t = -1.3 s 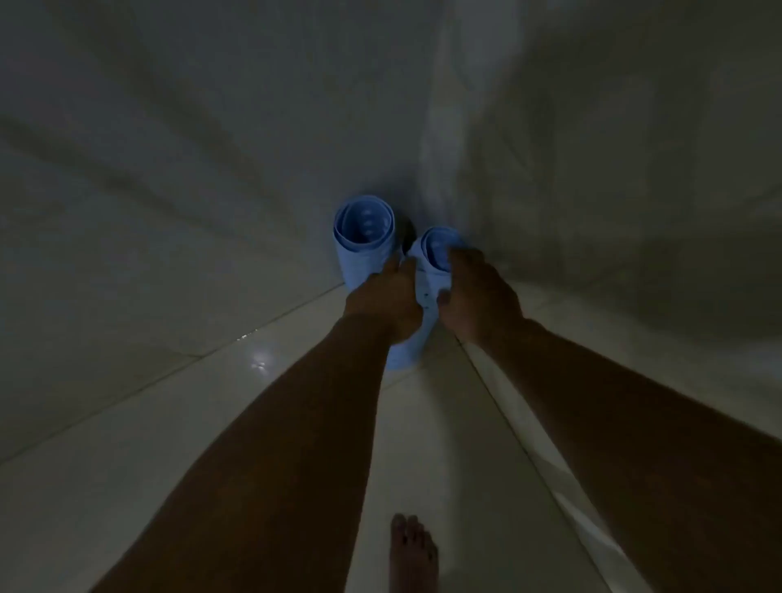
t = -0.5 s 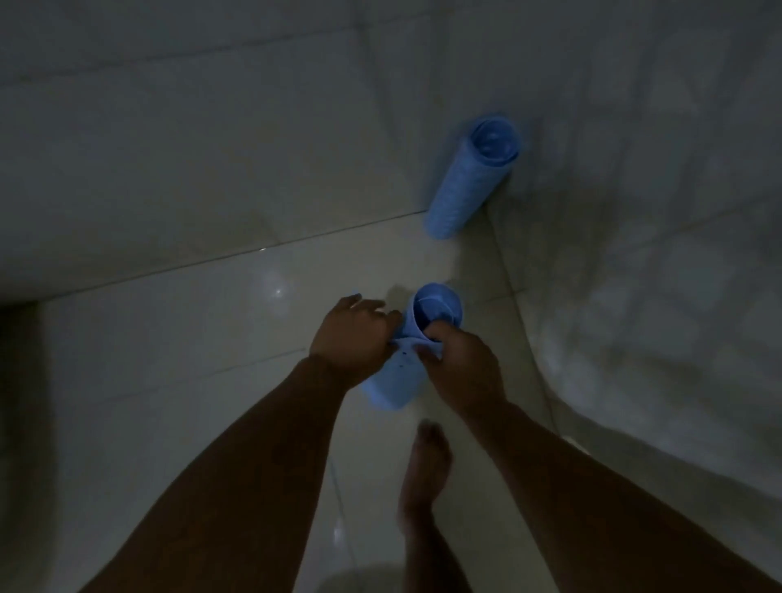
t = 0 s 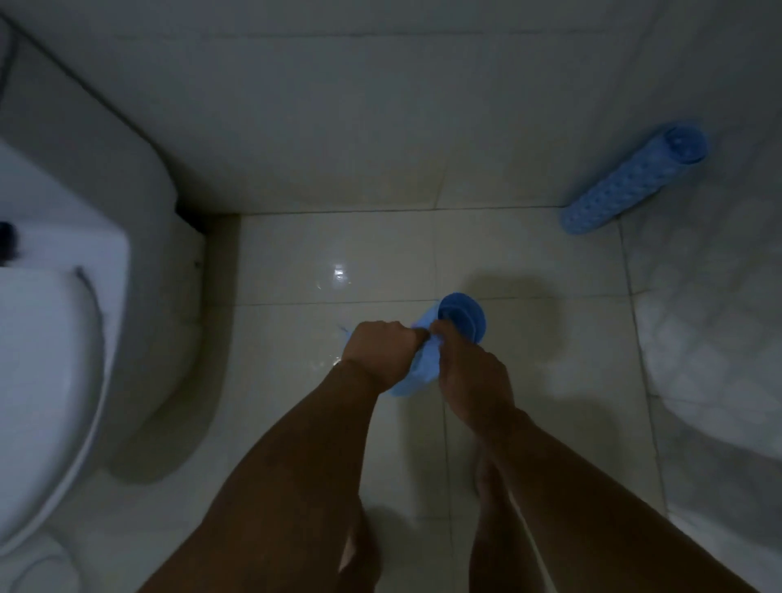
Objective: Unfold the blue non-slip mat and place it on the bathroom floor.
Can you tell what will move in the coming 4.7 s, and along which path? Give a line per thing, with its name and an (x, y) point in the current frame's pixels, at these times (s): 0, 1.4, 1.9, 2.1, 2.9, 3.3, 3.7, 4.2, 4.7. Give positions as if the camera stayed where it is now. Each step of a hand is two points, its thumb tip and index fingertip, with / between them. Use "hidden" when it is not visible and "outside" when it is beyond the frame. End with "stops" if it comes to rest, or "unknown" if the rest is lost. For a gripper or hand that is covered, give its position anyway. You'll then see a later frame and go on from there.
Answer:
blue non-slip bath mat: (428, 345) (387, 377) (380, 434) (385, 379) (389, 358) (389, 358) (389, 358) (388, 360) (389, 350)
left hand: (410, 344)/(418, 334) (275, 401)/(296, 385) (283, 380)/(302, 373) (299, 309)/(299, 284) (362, 362)/(353, 337) (360, 369)/(350, 342) (367, 346)/(341, 319) stops
right hand: (433, 358)/(430, 329) (467, 434)/(478, 434) (465, 390)/(475, 388) (450, 319)/(459, 300) (418, 361)/(430, 343) (425, 359)/(436, 349) (459, 319)/(480, 321) (457, 315)/(481, 309) (426, 330)/(450, 314)

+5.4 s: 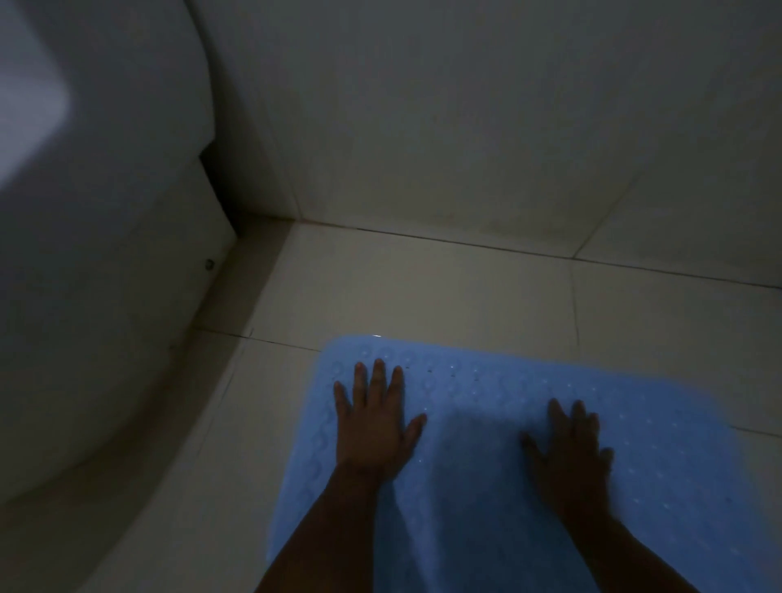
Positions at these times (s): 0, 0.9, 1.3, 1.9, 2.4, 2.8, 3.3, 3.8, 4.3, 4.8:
left hand: (423, 413)/(395, 364) (381, 390)/(368, 353) (357, 373)/(361, 354) (341, 372)/(337, 349) (323, 374)/(316, 352) (418, 388)/(413, 359) (477, 410)/(464, 369) (478, 413)/(460, 369) (485, 394)/(464, 364) (478, 393)/(465, 361)
right hand: (524, 435)/(555, 404) (410, 404)/(420, 374) (378, 392)/(393, 364) (362, 398)/(390, 361) (358, 400)/(386, 364) (454, 341)/(448, 330) (505, 373)/(497, 360) (518, 380)/(507, 368) (535, 397)/(529, 384) (488, 409)/(507, 371)

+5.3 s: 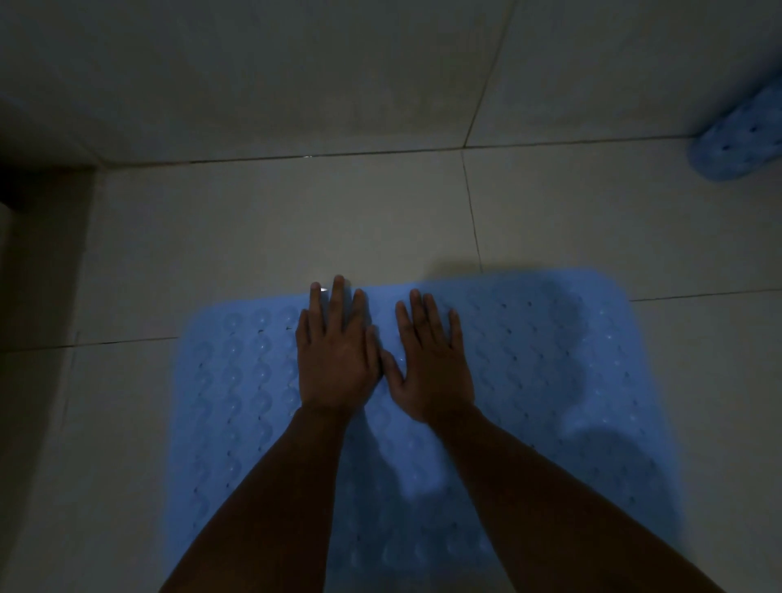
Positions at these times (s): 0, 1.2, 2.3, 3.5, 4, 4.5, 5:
left hand: (367, 328)/(354, 293) (525, 364)/(489, 311) (496, 323)/(476, 298) (510, 314)/(493, 288) (609, 351)/(583, 296) (599, 343)/(581, 300) (601, 300)/(587, 266)
right hand: (388, 352)/(406, 306) (542, 328)/(533, 314) (500, 340)/(513, 296) (532, 294)/(526, 281) (651, 312)/(637, 299) (651, 318)/(639, 310) (594, 339)/(603, 302)

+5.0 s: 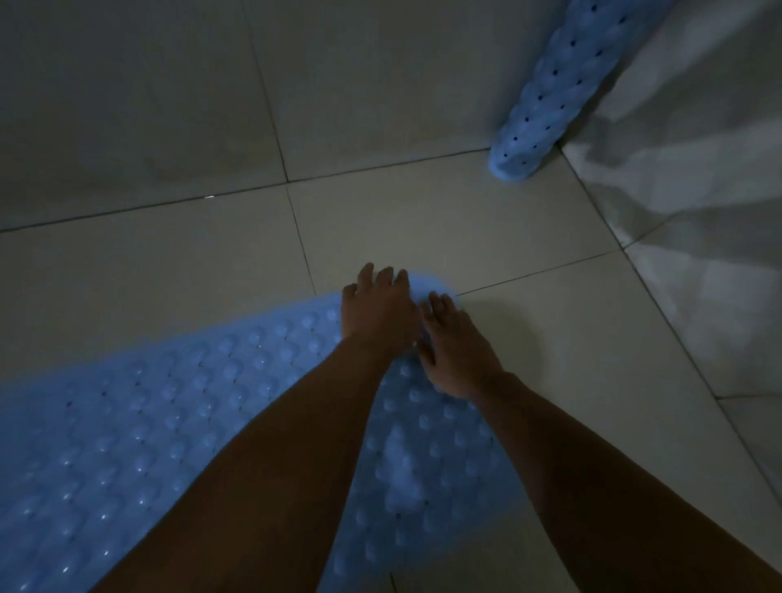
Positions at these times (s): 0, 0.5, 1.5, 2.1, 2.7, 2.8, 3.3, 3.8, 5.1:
left hand: (408, 302)/(398, 273) (386, 343)/(374, 309) (447, 358)/(417, 320) (457, 373)/(420, 322) (317, 385)/(311, 357) (319, 385)/(311, 353) (297, 375)/(285, 345) (324, 382)/(312, 344) (227, 415)/(225, 383)
right hand: (417, 338)/(427, 303) (407, 353)/(427, 310) (440, 299)/(433, 292) (452, 301)/(451, 295) (336, 399)/(357, 348) (335, 398)/(360, 345) (333, 399)/(358, 347) (351, 353)/(355, 339) (255, 379)/(270, 354)

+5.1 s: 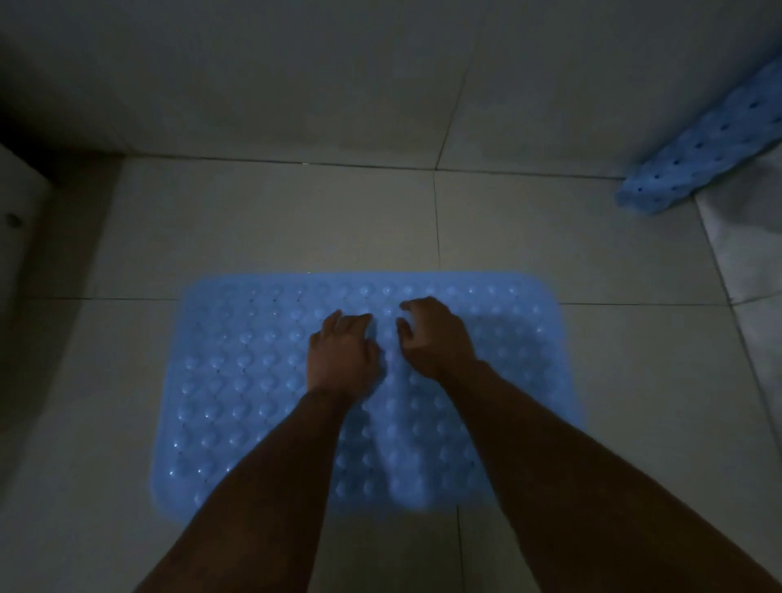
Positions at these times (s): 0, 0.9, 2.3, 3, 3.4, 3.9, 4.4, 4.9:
left hand: (368, 341)/(365, 317) (308, 355)/(302, 329) (369, 350)/(340, 312) (250, 353)/(247, 329) (226, 365)/(218, 338) (214, 366)/(209, 341) (303, 356)/(272, 318) (302, 359)/(274, 321)
right hand: (399, 320)/(405, 305) (343, 361)/(369, 321) (387, 320)/(389, 309) (270, 362)/(297, 322) (261, 366)/(294, 321) (255, 367)/(290, 319) (287, 306)/(292, 294) (305, 311)/(304, 302)

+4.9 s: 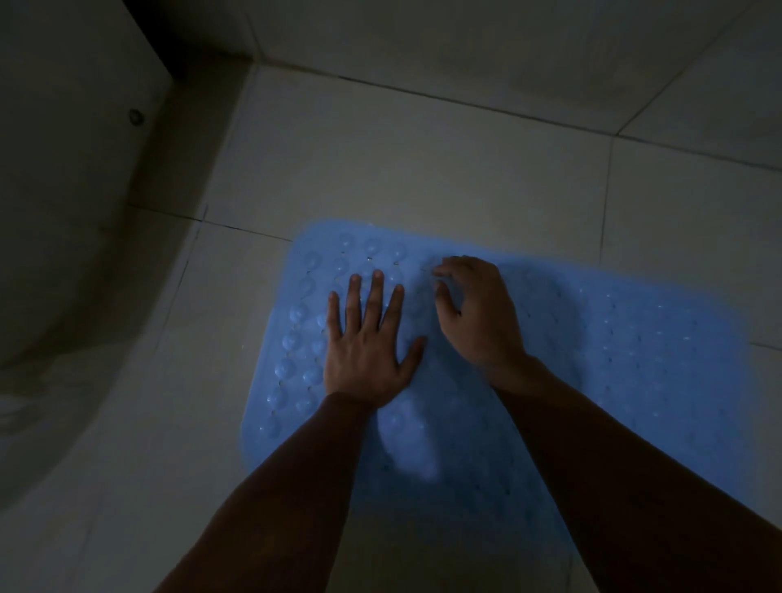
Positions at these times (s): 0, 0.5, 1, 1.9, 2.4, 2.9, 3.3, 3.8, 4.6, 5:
left hand: (420, 339)/(394, 288) (363, 312)/(350, 290) (261, 326)/(258, 299) (244, 319)/(237, 291) (349, 337)/(319, 287) (354, 340)/(317, 284) (347, 343)/(318, 292) (357, 400)/(329, 337) (306, 362)/(305, 334) (315, 347)/(312, 313)
right hand: (443, 286)/(439, 274) (391, 279)/(393, 268) (287, 338)/(328, 283) (290, 263)/(324, 288) (334, 256)/(332, 261) (382, 259)/(382, 269) (395, 263)/(395, 279) (375, 299)/(377, 309) (352, 360)/(355, 341) (333, 387)/(375, 337)

